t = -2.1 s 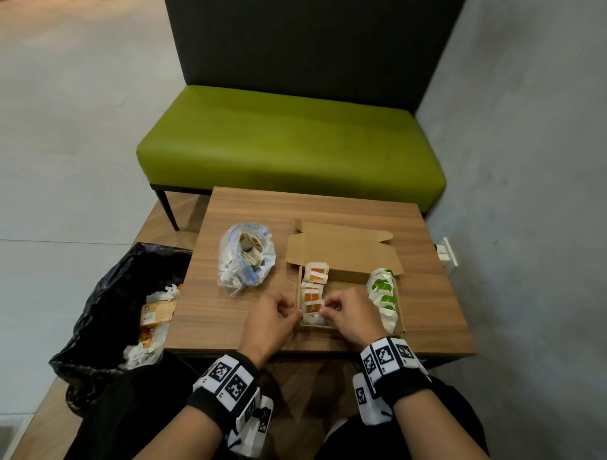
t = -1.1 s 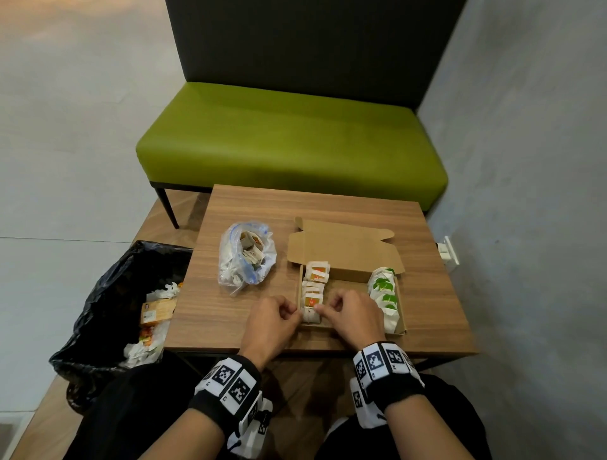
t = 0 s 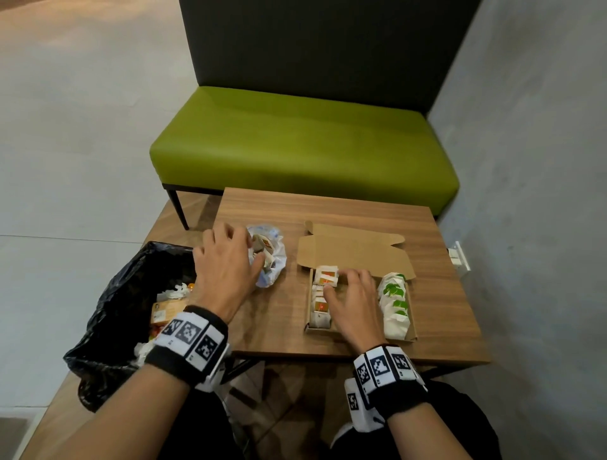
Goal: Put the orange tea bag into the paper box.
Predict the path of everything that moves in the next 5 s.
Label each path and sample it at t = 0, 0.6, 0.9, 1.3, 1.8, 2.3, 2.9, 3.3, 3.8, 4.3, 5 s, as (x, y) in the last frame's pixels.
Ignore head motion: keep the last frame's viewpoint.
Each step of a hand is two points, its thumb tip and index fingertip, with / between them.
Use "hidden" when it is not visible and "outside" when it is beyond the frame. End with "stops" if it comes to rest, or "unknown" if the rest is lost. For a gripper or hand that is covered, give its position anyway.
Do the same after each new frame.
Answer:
clear plastic bag: (261, 255) (250, 271) (251, 276) (257, 279) (255, 280) (249, 269) (251, 271) (246, 272) stops
orange tea bag: hidden hidden hidden hidden (257, 280) (272, 274) (306, 231) (304, 260) (312, 312) (321, 335) (342, 307)
left hand: (261, 253)/(246, 246) (237, 275)/(242, 251) (232, 285)/(237, 252) (241, 289)/(242, 260) (242, 292)/(243, 262) (236, 275)/(236, 246) (244, 273)/(234, 246) (279, 249)/(286, 257) (302, 311)/(302, 291) (321, 348)/(320, 329) (340, 298)/(346, 307)
right hand: (326, 282)/(337, 270) (260, 268)/(258, 261) (252, 286)/(258, 275) (252, 288)/(271, 276) (257, 285)/(266, 275) (273, 278)/(272, 273) (310, 241)/(312, 228) (308, 273)/(306, 255) (323, 299)/(316, 299) (334, 327)/(331, 321) (318, 347)/(317, 333)

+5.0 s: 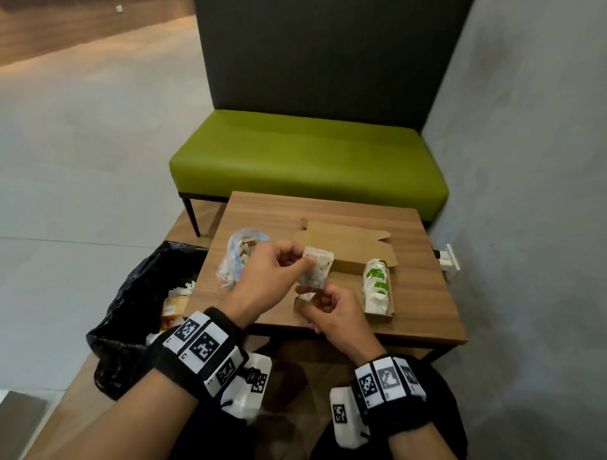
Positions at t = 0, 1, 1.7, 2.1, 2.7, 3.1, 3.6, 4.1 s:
orange tea bag: (316, 267) (345, 261) (317, 290) (317, 297) (311, 301) (305, 279) (322, 272) (307, 289)
left hand: (312, 256)/(317, 262) (328, 255)/(333, 263) (313, 279)/(320, 284) (314, 287)/(317, 293) (309, 288)/(317, 297) (304, 280)/(307, 275) (294, 287)/(294, 281) (302, 289)/(297, 288)
right hand: (297, 301)/(297, 291) (321, 299)/(308, 295) (329, 281)/(323, 268) (328, 271)/(326, 267) (319, 289)/(315, 283) (315, 279)/(319, 274) (328, 277)/(329, 279) (310, 303)/(316, 298)

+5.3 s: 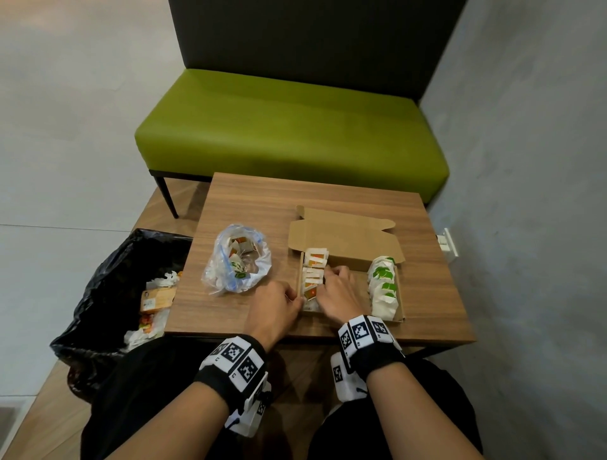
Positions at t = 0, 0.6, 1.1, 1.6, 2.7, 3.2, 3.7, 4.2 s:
clear plastic bag: (238, 259) (238, 259) (242, 258) (242, 264) (246, 266) (244, 253) (247, 239) (230, 241)
orange tea bag: hidden hidden hidden hidden hidden (291, 248) (307, 273) (311, 259)
orange tea bag: hidden hidden hidden hidden hidden (270, 235) (285, 265) (286, 259)
left hand: (302, 294)/(300, 297) (297, 282)/(288, 288) (236, 259)/(245, 245) (240, 272)/(240, 232) (243, 278)/(241, 228) (253, 258)/(235, 217) (262, 244)/(260, 233) (289, 254)/(291, 251)
right hand: (320, 283)/(323, 269) (331, 278)/(339, 260) (259, 262)/(252, 249) (247, 250)/(257, 239) (248, 252)/(250, 250) (283, 234)/(281, 231) (295, 260)/(292, 264) (298, 258)/(297, 250)

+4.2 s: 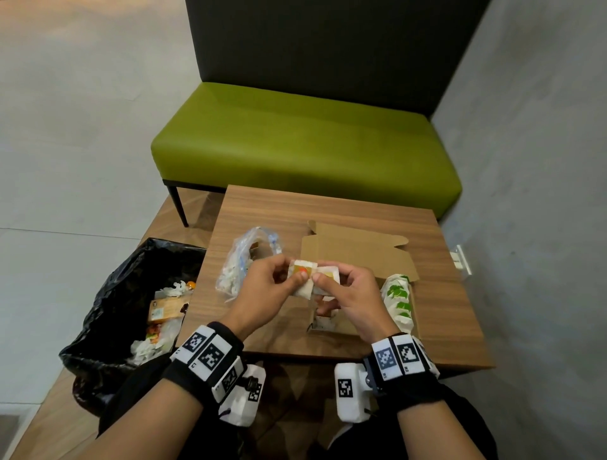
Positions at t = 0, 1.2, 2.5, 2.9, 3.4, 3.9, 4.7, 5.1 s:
orange tea bag: (327, 279) (347, 282) hidden hidden hidden hidden (354, 277) (354, 277)
orange tea bag: (302, 278) (290, 279) (294, 259) (291, 260) (292, 249) (318, 295) (351, 288) (350, 287)
orange tea bag: hidden hidden (309, 315) (290, 293) (291, 294) (293, 292) (297, 288) (297, 288)
left hand: (305, 272)/(308, 270) (293, 274)/(296, 269) (296, 255)/(297, 251) (292, 254)/(294, 250) (292, 244)/(290, 235) (320, 292)/(311, 268) (318, 310)/(308, 311) (317, 313)/(311, 315)
right hand: (315, 277)/(313, 269) (346, 285)/(352, 281) (303, 268)/(302, 244) (298, 274)/(296, 252) (285, 281)/(282, 268) (342, 299)/(330, 281) (354, 287)/(353, 287) (357, 283)/(359, 289)

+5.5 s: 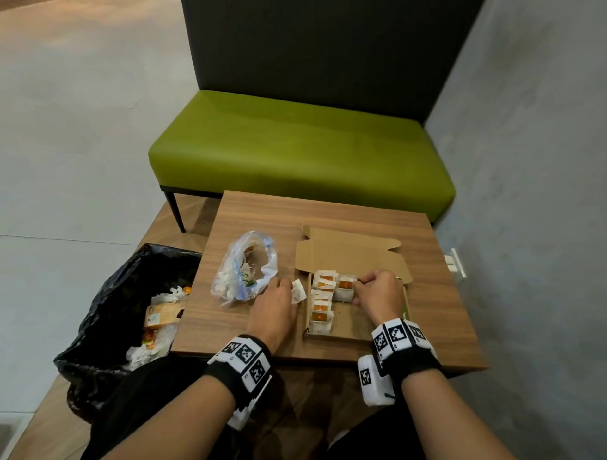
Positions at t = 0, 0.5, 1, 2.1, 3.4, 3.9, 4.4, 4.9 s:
orange tea bag: (297, 292) (297, 294) (297, 297) (314, 330) (332, 366) (325, 370) (323, 364) (322, 365)
left hand: (296, 298)/(292, 282) (293, 288)/(288, 301) (286, 287)/(290, 292) (305, 317)/(304, 327) (325, 347)/(321, 353) (319, 345)/(319, 353) (316, 336)/(322, 346) (315, 335)/(321, 341)
right hand: (354, 283)/(357, 287) (359, 287)/(360, 291) (301, 321)/(308, 290) (355, 398)/(331, 442) (348, 335)/(343, 314) (333, 340)/(327, 334) (336, 349)/(329, 345) (335, 350)/(325, 345)

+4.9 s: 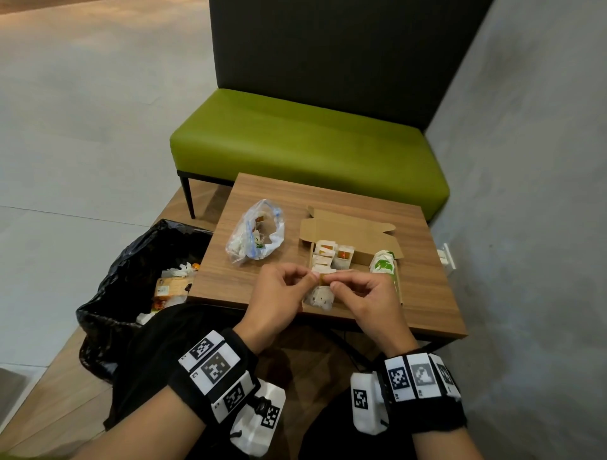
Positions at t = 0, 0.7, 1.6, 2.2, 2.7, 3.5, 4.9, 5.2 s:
orange tea bag: (321, 292) (327, 278) (343, 262) stops
bunch of green tea bags: hidden hidden hidden hidden hidden (249, 249) (277, 223) (281, 258)
left hand: (317, 270)/(321, 276) (323, 270)/(326, 266) (311, 277)/(310, 270) (311, 274)/(306, 269) (253, 236)/(253, 226) (243, 246)/(249, 220) (248, 229)/(241, 211) (257, 236)/(260, 217)
right hand: (332, 284)/(324, 276) (329, 272)/(333, 261) (346, 261)/(347, 261) (351, 261)/(355, 260) (288, 237)/(283, 231) (246, 252)/(251, 241) (285, 225)/(284, 233) (287, 256)/(291, 262)

